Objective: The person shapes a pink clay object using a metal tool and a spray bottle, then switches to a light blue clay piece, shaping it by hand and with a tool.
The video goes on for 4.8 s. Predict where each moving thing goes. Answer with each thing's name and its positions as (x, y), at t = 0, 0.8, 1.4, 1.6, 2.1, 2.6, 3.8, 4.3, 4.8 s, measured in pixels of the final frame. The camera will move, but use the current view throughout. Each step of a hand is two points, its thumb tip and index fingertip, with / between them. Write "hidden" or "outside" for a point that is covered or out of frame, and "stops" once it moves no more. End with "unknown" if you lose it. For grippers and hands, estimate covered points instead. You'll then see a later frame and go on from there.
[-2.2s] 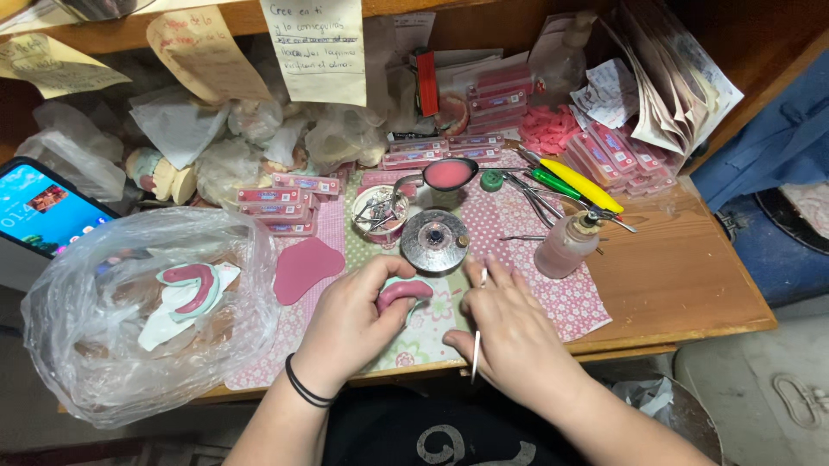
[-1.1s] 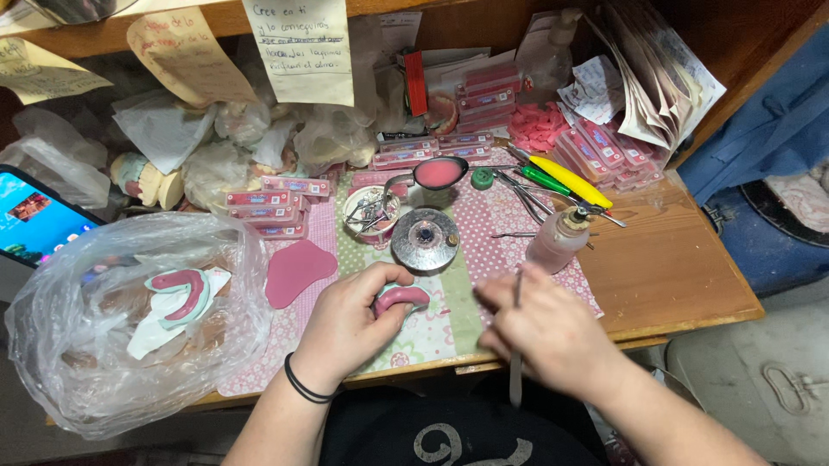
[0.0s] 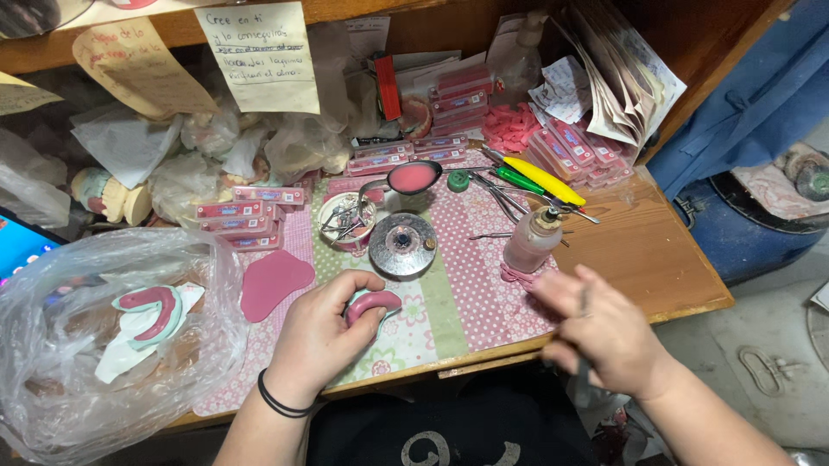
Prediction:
dental cast with full pink wax plate: (373, 306) (390, 312) (392, 315) (392, 318) (391, 317) (391, 315) (394, 313) (398, 312) (390, 313)
flat metal scalpel: (583, 308) (659, 274) (533, 221) (495, 205) hidden hidden hidden (525, 252) (525, 252)
translucent pink spray bottle: (532, 241) (624, 239) (630, 230) stops
thin metal wax carving tool: hidden hidden hidden hidden hidden hidden (489, 185) (530, 255) (477, 258)
left hand: (373, 315)/(382, 296) (385, 318)/(390, 292) (385, 323)/(376, 308) (388, 324)/(378, 313) (392, 320)/(377, 310) (387, 316)/(373, 313) (392, 317)/(373, 310) (390, 313)/(394, 315) (393, 337)/(384, 319)
right hand: (545, 356)/(562, 339) (609, 256)/(669, 241) (595, 284)/(567, 275) (527, 234)/(526, 235) (532, 199)/(530, 195) (530, 203)/(521, 200) (491, 173)/(489, 171) (517, 222)/(504, 189) (441, 249)/(440, 243)

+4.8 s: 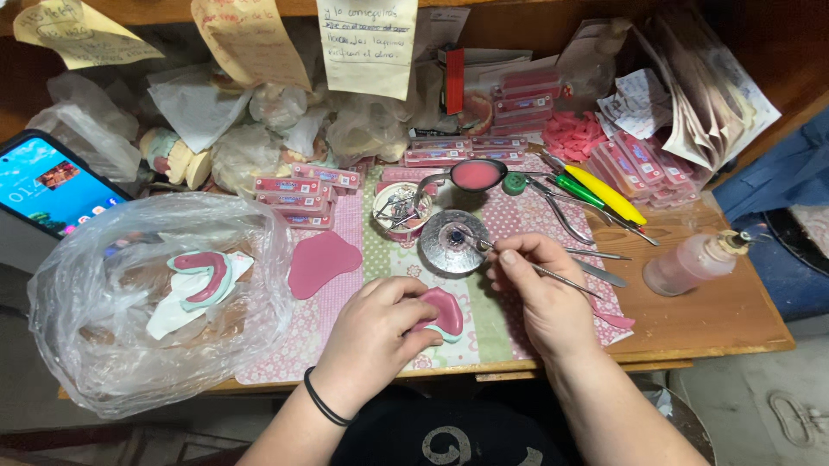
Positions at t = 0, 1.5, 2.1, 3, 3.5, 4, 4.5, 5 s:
thin metal wax carving tool: (539, 269) (532, 271) (532, 273) (533, 273) (533, 273) (528, 324) (524, 327) (532, 343)
right hand: (503, 255)/(501, 249) (520, 259)/(511, 256) (517, 263)/(509, 257) (518, 263)/(509, 257) (518, 264)/(509, 258) (500, 313)/(485, 308) (494, 313)/(478, 309) (512, 331)/(497, 335)

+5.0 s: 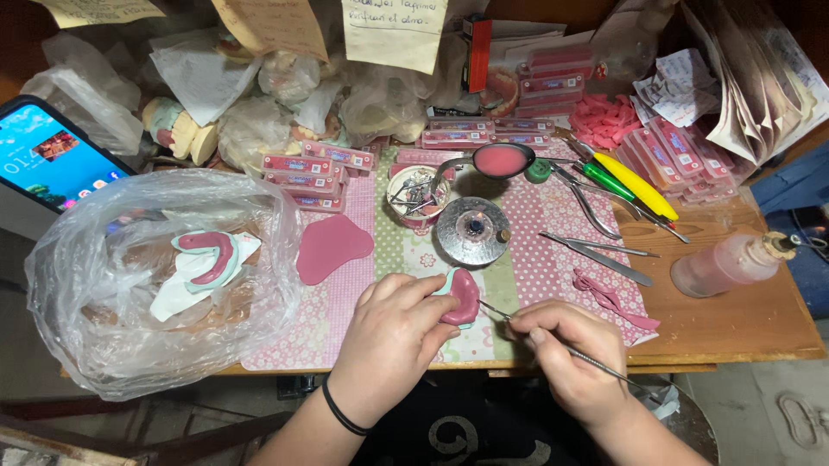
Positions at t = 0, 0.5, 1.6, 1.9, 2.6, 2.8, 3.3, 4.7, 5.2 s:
thin metal wax carving tool: (554, 342) (553, 341) (553, 281) (558, 299) (548, 343) (552, 367) (537, 381) (594, 190) (611, 207)
right hand: (533, 328)/(517, 331) (529, 326)/(510, 330) (525, 267)/(511, 246) (526, 285)/(508, 257) (515, 323)/(500, 325) (511, 342)/(498, 343) (504, 355)/(487, 355) (627, 211)/(605, 194) (620, 214)/(607, 201)

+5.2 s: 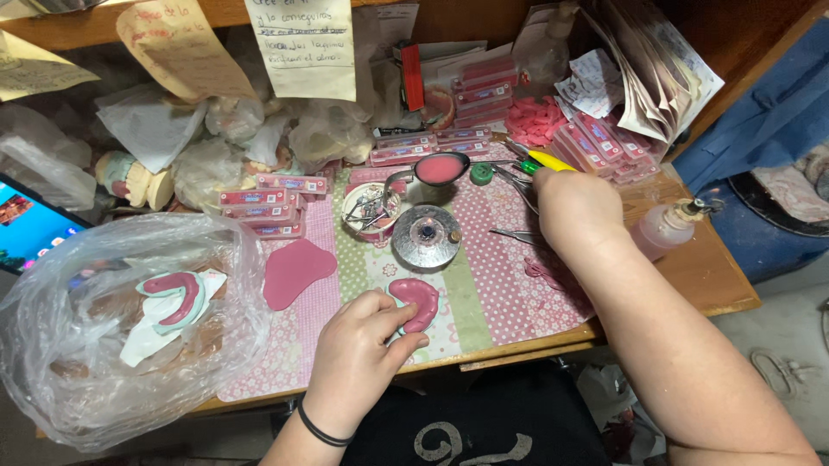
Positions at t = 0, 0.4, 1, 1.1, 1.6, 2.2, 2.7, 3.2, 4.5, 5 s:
dental cast with full pink wax plate: (413, 303) (409, 307) (146, 323) (130, 320) (135, 314) stops
pink wax scraps: (541, 273) (541, 273) (541, 273) (541, 273) (541, 273) (611, 299) (758, 353) hidden hidden hidden
left hand: (426, 338)/(416, 309) (420, 338)/(407, 319) (162, 349)/(134, 345) (141, 346)/(116, 337) (151, 346)/(123, 312) (424, 370)/(421, 355) (458, 376)/(456, 361) unknown
right hand: (559, 205)/(547, 195) (465, 296)/(458, 275) (374, 338)/(367, 324) (378, 336)/(370, 322) (374, 340)/(369, 331) (497, 310)/(499, 271) (626, 347)/(623, 308) (780, 421)/(776, 419) (547, 363)/(539, 343) (338, 366)/(329, 357)

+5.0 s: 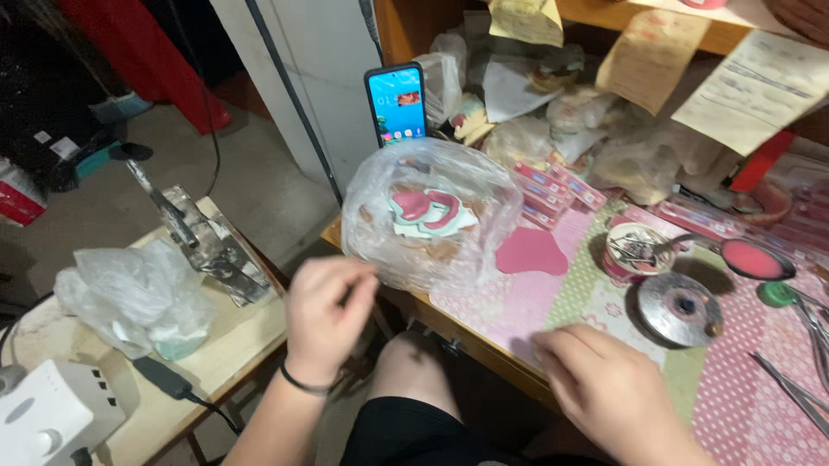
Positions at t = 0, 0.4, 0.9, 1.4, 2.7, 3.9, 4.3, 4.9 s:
dental cast with full pink wax plate: (409, 203) (409, 203) (414, 205) hidden hidden hidden hidden (176, 303)
clear plastic bag: (430, 214) (439, 213) (437, 196) (436, 184) (101, 385) (106, 298) (111, 291) (146, 295)
clear plastic bag: (140, 300) (140, 300) (140, 300) (140, 300) (170, 268) (228, 205) (263, 210) (499, 170)
left hand: (376, 279)/(376, 274) (387, 212)/(390, 192) (370, 208)/(395, 184) (427, 245)/(433, 179) (129, 437)/(82, 389) (175, 320)/(142, 279) (184, 309)/(164, 261) (311, 259)/(305, 231)
right hand: (544, 355)/(540, 343) (473, 285)/(465, 246) (463, 227)/(454, 208) (437, 233)/(423, 210) (139, 351)/(150, 292) (78, 259)/(94, 252) (102, 260)/(127, 280) (409, 163)/(441, 129)

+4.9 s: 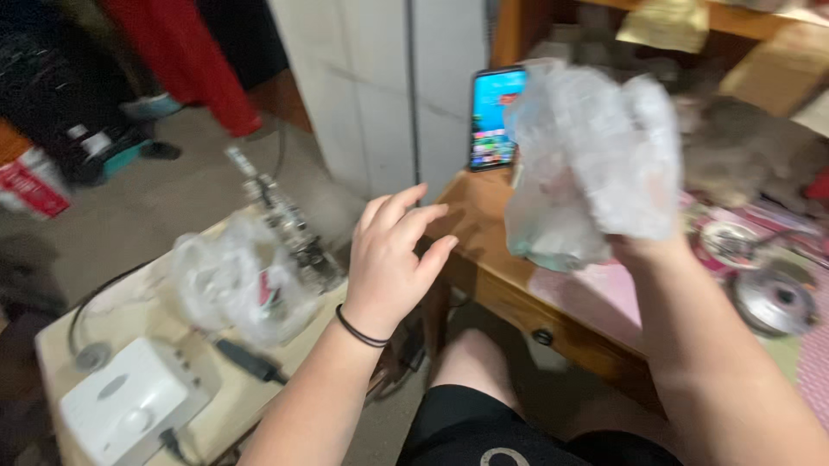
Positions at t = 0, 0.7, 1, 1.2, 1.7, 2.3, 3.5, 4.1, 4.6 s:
clear plastic bag: (589, 166) (561, 178) (569, 216) (568, 224) (554, 249) (550, 235) (559, 242) (560, 244) (566, 243)
mint green dental cast: hidden hidden hidden (571, 199) (542, 231) (545, 237) (553, 239) stops
white paper slip: hidden hidden hidden (594, 222) (569, 259) (553, 255) (587, 262) (587, 262) (588, 211)
left hand: (446, 237)/(440, 210) (562, 212)/(550, 221) (559, 261)/(547, 251) (539, 251)/(532, 250) (525, 257)/(501, 242) (504, 258)/(532, 203) (524, 280)/(533, 215) (531, 278)/(529, 232) (573, 256)/(554, 190)
right hand: (576, 140)/(598, 113) (603, 227)/(611, 183) (596, 275)/(600, 271) (587, 287)/(608, 281) (572, 288)/(606, 243) (568, 279)/(564, 262) (602, 279)/(593, 281) (587, 250)/(571, 240) (596, 232)/(590, 231)

